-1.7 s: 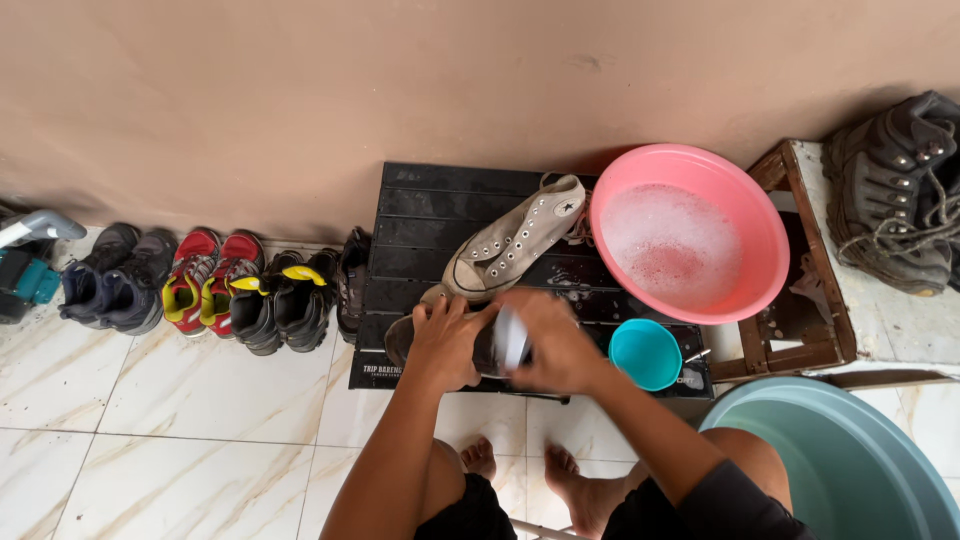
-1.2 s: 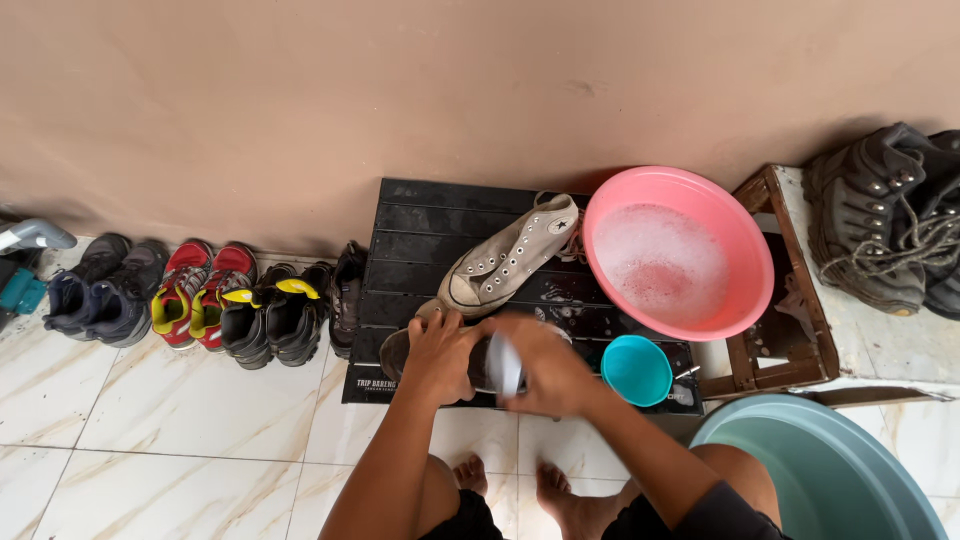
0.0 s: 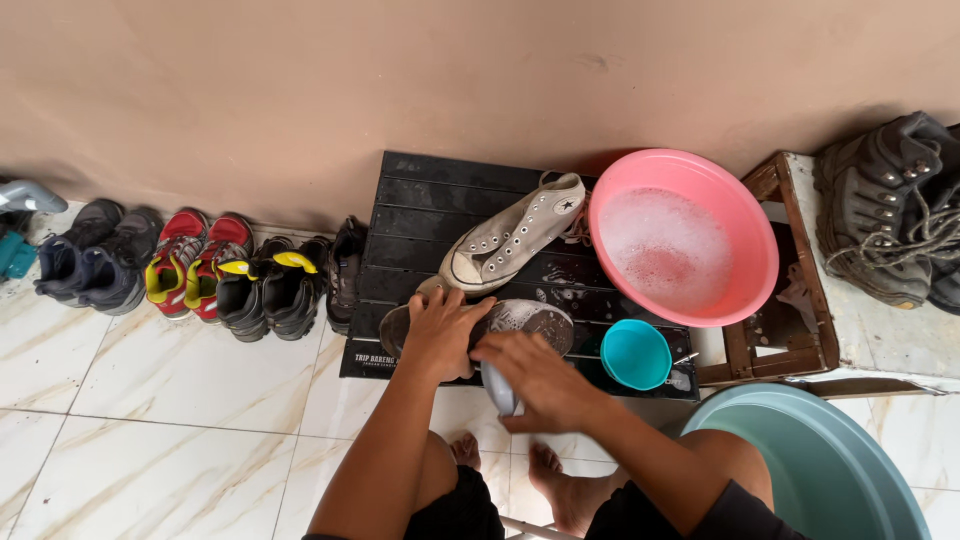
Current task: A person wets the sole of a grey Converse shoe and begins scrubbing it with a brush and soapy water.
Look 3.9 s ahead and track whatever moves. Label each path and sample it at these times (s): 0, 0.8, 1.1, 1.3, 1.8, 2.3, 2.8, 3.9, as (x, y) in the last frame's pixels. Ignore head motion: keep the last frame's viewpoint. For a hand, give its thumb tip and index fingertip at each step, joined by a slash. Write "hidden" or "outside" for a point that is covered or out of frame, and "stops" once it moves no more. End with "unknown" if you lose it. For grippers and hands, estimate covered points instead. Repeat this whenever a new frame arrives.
white scrub brush: (501, 387) (526, 311) (538, 309) (526, 314) (515, 317) (522, 312) (518, 307) (550, 309)
right hand: (502, 419)/(473, 353) (501, 329)/(526, 279) (507, 324)/(550, 289) (495, 333)/(534, 294) (496, 346)/(512, 274) (497, 340)/(526, 270) (501, 332)/(516, 272) (526, 328)/(560, 277)

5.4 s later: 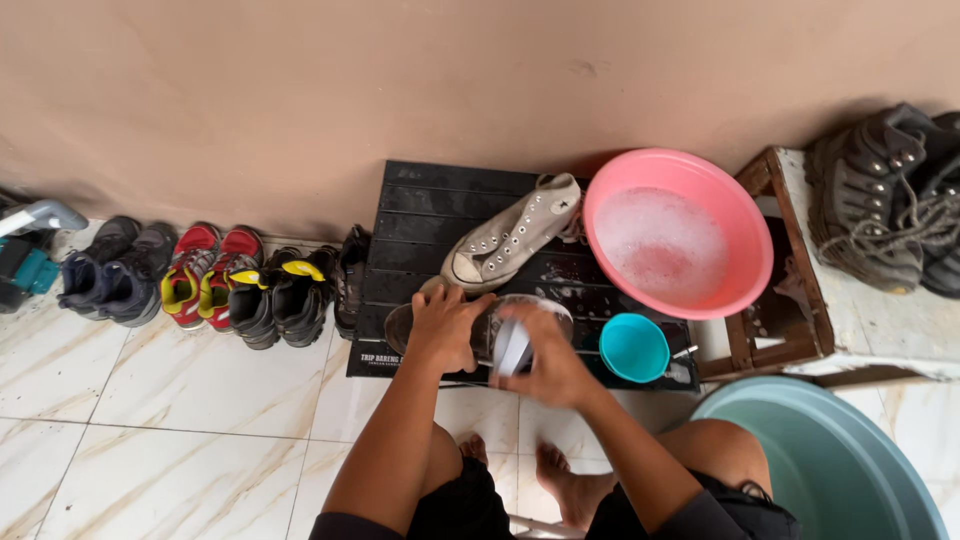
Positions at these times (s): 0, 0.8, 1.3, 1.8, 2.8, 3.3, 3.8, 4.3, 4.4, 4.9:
white scrub brush: (510, 348) (509, 327) (522, 320) (528, 337) (541, 322) (538, 335) (541, 342) (540, 338) (567, 309) (558, 309)
right hand: (488, 382)/(499, 312) (494, 360)/(498, 292) (504, 346)/(522, 284) (501, 364)/(527, 297) (513, 352)/(540, 291) (517, 366)/(534, 298) (520, 378)/(533, 309) (516, 369)/(536, 305) (545, 325)/(580, 275) (534, 329)/(565, 277)

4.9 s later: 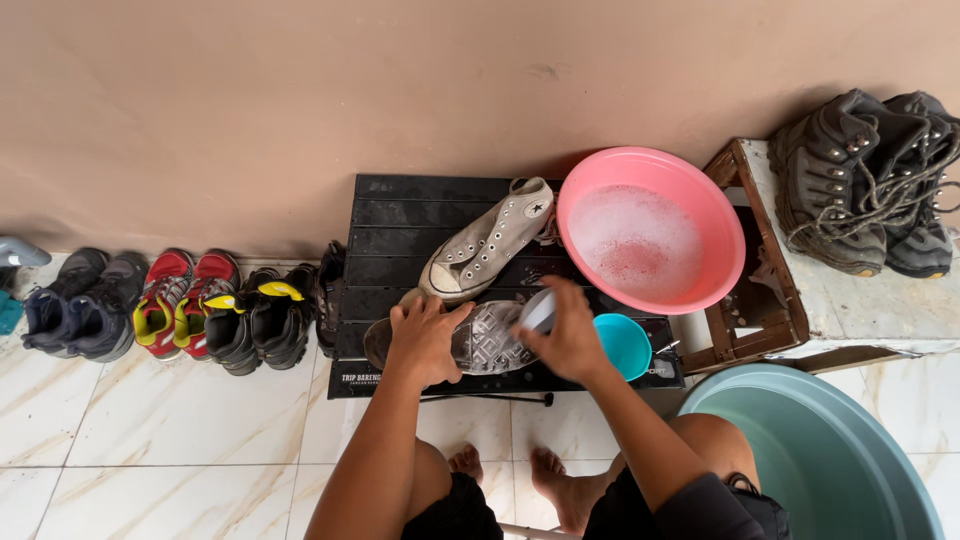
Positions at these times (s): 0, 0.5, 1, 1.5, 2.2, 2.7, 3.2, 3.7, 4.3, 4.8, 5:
white scrub brush: (537, 312) (525, 300) (519, 295) (523, 302) (516, 342) (520, 343) (520, 334) (524, 325) (483, 349) (489, 333) (490, 329)
left hand: (450, 379)/(469, 308) (451, 377)/(469, 308) (448, 377)/(471, 306) (450, 378)/(471, 309) (453, 376)/(471, 307) (454, 378)/(471, 306) (463, 375)/(488, 299) (465, 373)/(494, 298) (469, 385)/(478, 308) (470, 377)/(476, 305) (466, 375)/(476, 304)
right hand: (515, 335)/(541, 279) (497, 315)/(534, 270) (494, 305)/(529, 265) (495, 317)/(532, 274) (497, 375)/(507, 314) (505, 378)/(509, 318) (501, 361)/(509, 305) (508, 344)/(525, 298) (471, 387)/(467, 316) (479, 372)/(474, 297) (480, 360)/(482, 289)

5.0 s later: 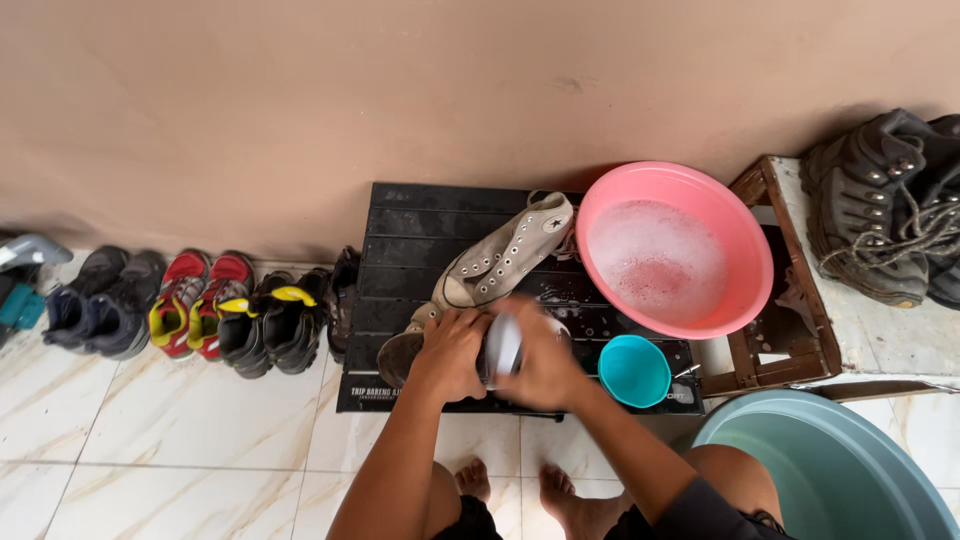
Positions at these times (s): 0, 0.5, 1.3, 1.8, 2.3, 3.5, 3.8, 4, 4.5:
white scrub brush: (502, 348) (547, 331) (553, 338) (551, 340) (548, 365) (543, 360) (564, 351) (542, 373) (551, 374)
left hand: (476, 394)/(489, 321) (478, 390)/(489, 318) (475, 398)/(485, 324) (456, 407)/(485, 324) stops
right hand: (491, 380)/(497, 307) (564, 365)/(533, 302) (536, 353)/(548, 321) (524, 343)/(560, 316) (517, 370)/(553, 334) (523, 359)/(551, 349) (543, 347)/(574, 344) (516, 379)/(550, 370) (527, 375)/(560, 371)

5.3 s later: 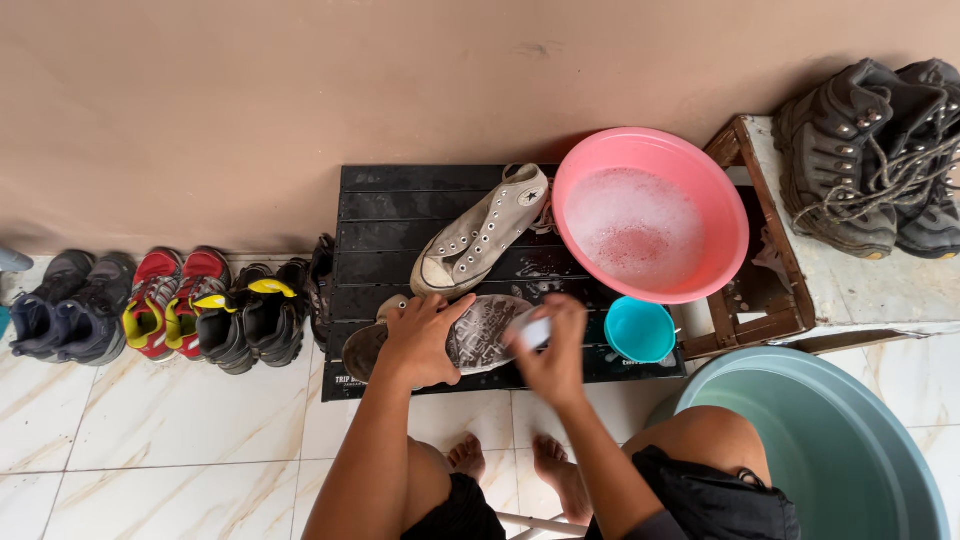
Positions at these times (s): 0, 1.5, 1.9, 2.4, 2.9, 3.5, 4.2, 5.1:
white scrub brush: (530, 330) (513, 357) (545, 328) (524, 340) (508, 353) (508, 337) (500, 322) (482, 364)
right hand: (505, 334)/(535, 324) (479, 368)/(506, 355) (522, 329)/(545, 320) (498, 352)/(518, 336) (474, 373)/(500, 355) (477, 347)/(496, 334) (470, 329)/(494, 305) (451, 393)/(478, 374)

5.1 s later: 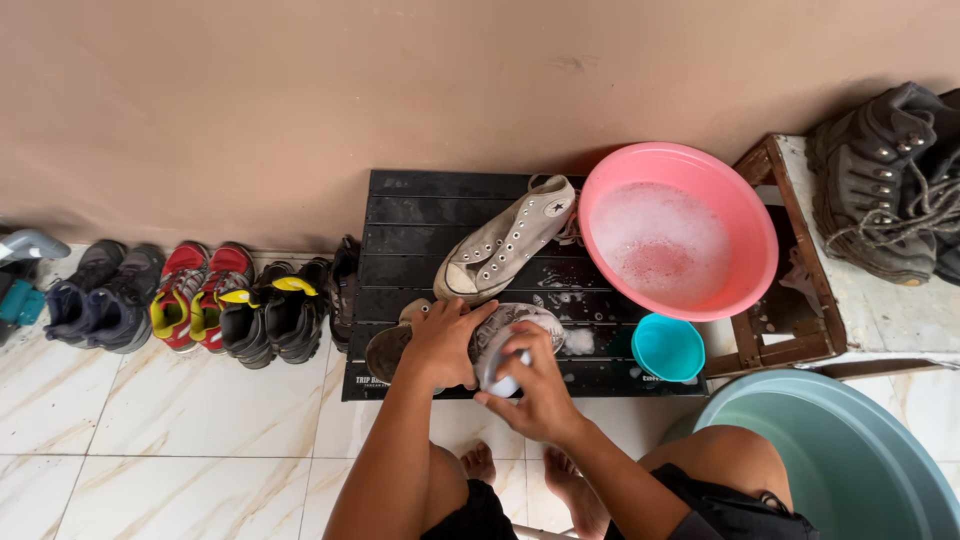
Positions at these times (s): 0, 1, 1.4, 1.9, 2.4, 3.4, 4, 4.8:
white scrub brush: (502, 370) (514, 352) (533, 330) (536, 347) (543, 359) (556, 339) (539, 346) (504, 344)
left hand: (465, 387)/(494, 302) (469, 379)/(494, 297) (469, 378)/(493, 297) (467, 377)/(494, 297) (468, 379)/(494, 298) (469, 378)/(495, 298) (490, 388)/(489, 301) (491, 389)/(483, 315)
right hand: (471, 398)/(499, 381) (490, 361)/(511, 356) (512, 340)/(530, 327) (511, 357)/(528, 334) (517, 375)/(524, 348) (531, 349)/(541, 332) (510, 358)/(521, 335) (482, 366)/(488, 342)

